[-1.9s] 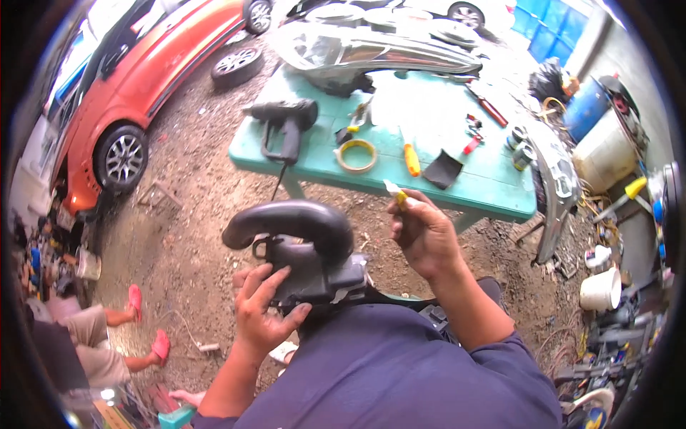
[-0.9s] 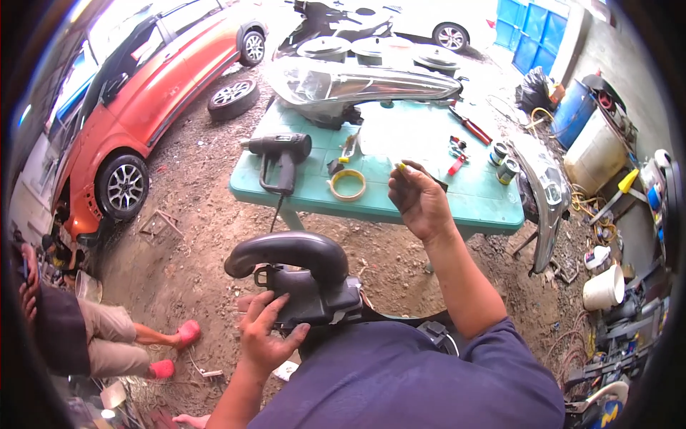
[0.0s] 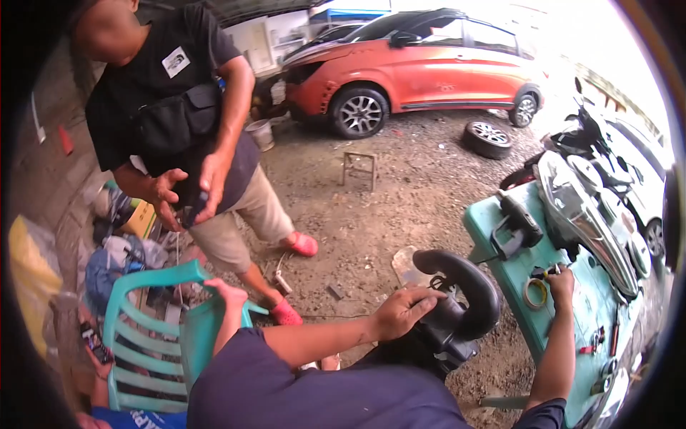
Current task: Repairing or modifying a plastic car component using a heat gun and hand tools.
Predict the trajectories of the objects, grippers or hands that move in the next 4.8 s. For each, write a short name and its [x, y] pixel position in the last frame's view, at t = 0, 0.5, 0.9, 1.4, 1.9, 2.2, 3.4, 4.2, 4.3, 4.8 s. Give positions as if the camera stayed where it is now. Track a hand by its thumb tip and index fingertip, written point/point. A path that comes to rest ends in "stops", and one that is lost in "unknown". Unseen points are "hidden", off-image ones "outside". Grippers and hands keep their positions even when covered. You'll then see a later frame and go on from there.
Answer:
black plastic air intake box with curved duct: [445, 327] [455, 323] [450, 326] [459, 331] [458, 335] [457, 336] [448, 319] [454, 328] stops
small yellow glue tube: [553, 271] [556, 263] [557, 265] [486, 314] [483, 312] [477, 314] [466, 315] [480, 299] stops
left hand: [435, 304]/[444, 298] [450, 296]/[456, 289] [446, 301]/[450, 292] [467, 305]/[470, 299] [470, 307]/[467, 301] [467, 306]/[464, 303] [456, 299]/[455, 301] [470, 296]/[470, 289] stops
right hand: [548, 276]/[554, 270] [549, 269]/[551, 263] [554, 264]/[553, 264] [484, 318]/[485, 317] [478, 314]/[481, 311] [472, 321]/[478, 315] [464, 318]/[473, 314] [480, 305]/[483, 303] stops

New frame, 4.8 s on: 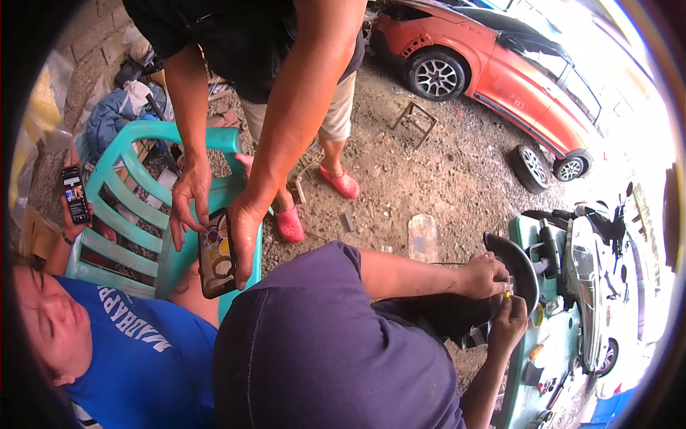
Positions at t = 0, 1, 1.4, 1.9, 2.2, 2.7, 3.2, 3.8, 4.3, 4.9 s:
small yellow glue tube: [508, 294] [505, 301] [538, 389] [527, 390] stops
left hand: [505, 291]/[503, 286] [489, 280]/[491, 283] [483, 274]/[499, 267] [484, 288]/[500, 277] [481, 296]/[497, 287] [494, 310]/[506, 302] [495, 308]/[511, 299] [492, 303]/[508, 265] [489, 310]/[503, 271] [477, 288]/[474, 283]
right hand: [508, 299]/[508, 302] [507, 317]/[509, 319] [536, 390]/[536, 393] [503, 372]/[509, 367] [462, 356]/[482, 342] [468, 343]/[483, 333] [466, 340]/[480, 332] [467, 339]/[482, 333] [471, 349]/[484, 337] [468, 347]/[477, 338]

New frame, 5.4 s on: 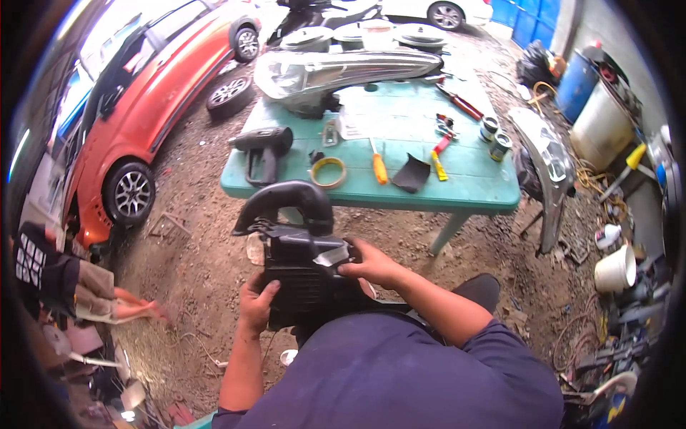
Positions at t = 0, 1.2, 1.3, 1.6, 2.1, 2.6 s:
black plastic air intake box with curved duct: [305, 263] [300, 218] [296, 218] [235, 233] [271, 200] [359, 143]
orange-handled screwdriver: [378, 166] [408, 145] [412, 138] [389, 87] [356, 92] [524, 149]
flat glossy red and black packet: [358, 125] [358, 125] [358, 125] [358, 125] [422, 131] [495, 145]
left hand: [278, 283]/[280, 270] [249, 183]/[275, 180] [242, 184]/[269, 181] [172, 198]/[203, 184] [203, 169]/[219, 158] [327, 110]/[332, 107]
right hand: [341, 268]/[342, 240] [414, 151]/[417, 145] [418, 142]/[422, 137] [381, 98]/[381, 96] [353, 100]/[361, 99] [518, 152]/[519, 146]

